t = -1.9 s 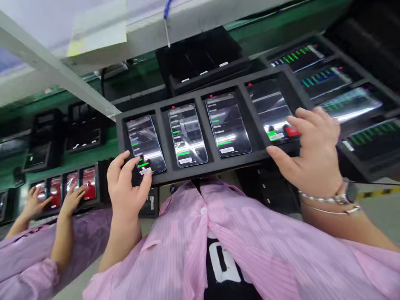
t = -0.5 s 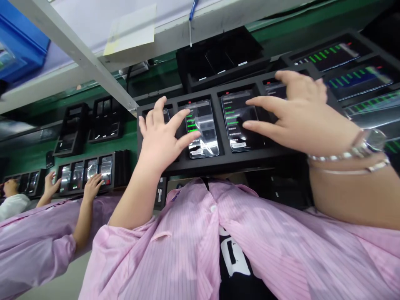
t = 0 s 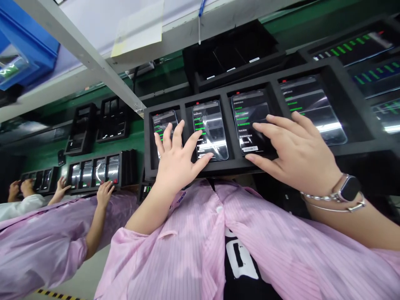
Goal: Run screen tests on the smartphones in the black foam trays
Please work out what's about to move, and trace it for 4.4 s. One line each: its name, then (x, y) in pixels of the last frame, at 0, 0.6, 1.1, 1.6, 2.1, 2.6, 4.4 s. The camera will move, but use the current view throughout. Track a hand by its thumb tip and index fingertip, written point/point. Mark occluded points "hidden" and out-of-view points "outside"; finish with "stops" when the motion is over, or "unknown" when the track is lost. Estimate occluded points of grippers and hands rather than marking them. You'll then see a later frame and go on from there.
left hand: (210, 155)/(200, 132) (214, 170)/(214, 152) (213, 168)/(215, 150) (214, 169)/(215, 151) (215, 170)/(214, 151) (215, 170)/(215, 151) (183, 173)/(167, 150)
right hand: (248, 154)/(252, 124) (242, 160)/(249, 143) stops

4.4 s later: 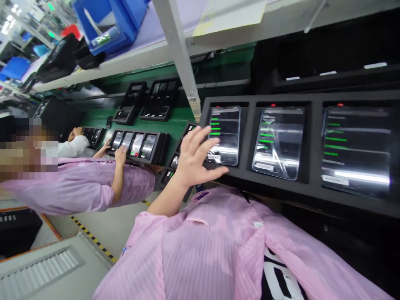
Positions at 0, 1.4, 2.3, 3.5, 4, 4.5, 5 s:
left hand: (228, 168)/(217, 140) (230, 183)/(226, 161) (224, 164)/(224, 147) (224, 148)/(216, 128) (217, 154)/(213, 140) (266, 172)/(261, 151) (264, 166)/(267, 141)

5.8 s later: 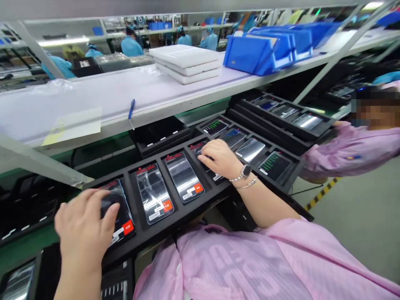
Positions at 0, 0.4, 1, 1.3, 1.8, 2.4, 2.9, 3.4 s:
left hand: (113, 204)/(110, 190) (120, 201)/(114, 190) (156, 189)/(149, 189) (167, 200)/(162, 194) (175, 202)/(168, 191) (161, 236)/(154, 218) (119, 257)/(100, 237) (117, 260)/(113, 243)
right hand: (200, 154)/(205, 159) (197, 156)/(202, 159) (170, 174)/(177, 175) (171, 179)/(180, 180) (174, 177)/(180, 178) (197, 202)/(192, 191) (191, 220)/(188, 199) (221, 203)/(224, 177)

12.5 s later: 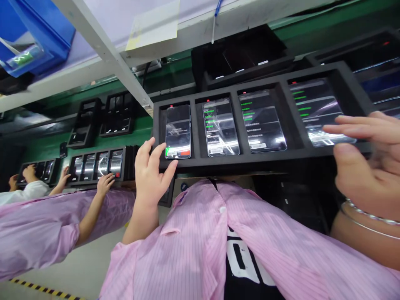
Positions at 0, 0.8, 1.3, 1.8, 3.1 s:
left hand: (175, 162)/(167, 145) (217, 151)/(207, 129) (176, 154)/(161, 135) (182, 101)/(175, 85) (176, 116)/(175, 105)
right hand: (336, 144)/(331, 130) (246, 154)/(250, 125) unknown

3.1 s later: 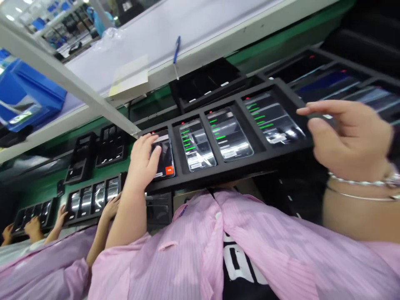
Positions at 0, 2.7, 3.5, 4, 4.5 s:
left hand: (159, 142)/(158, 132) (149, 190)/(136, 175) (160, 182)/(150, 168) (153, 181)/(122, 164) (166, 190)/(154, 175)
right hand: (315, 124)/(309, 109) (323, 129)/(336, 108) (298, 137)/(303, 115) outside/(389, 73) (276, 160)/(283, 123)

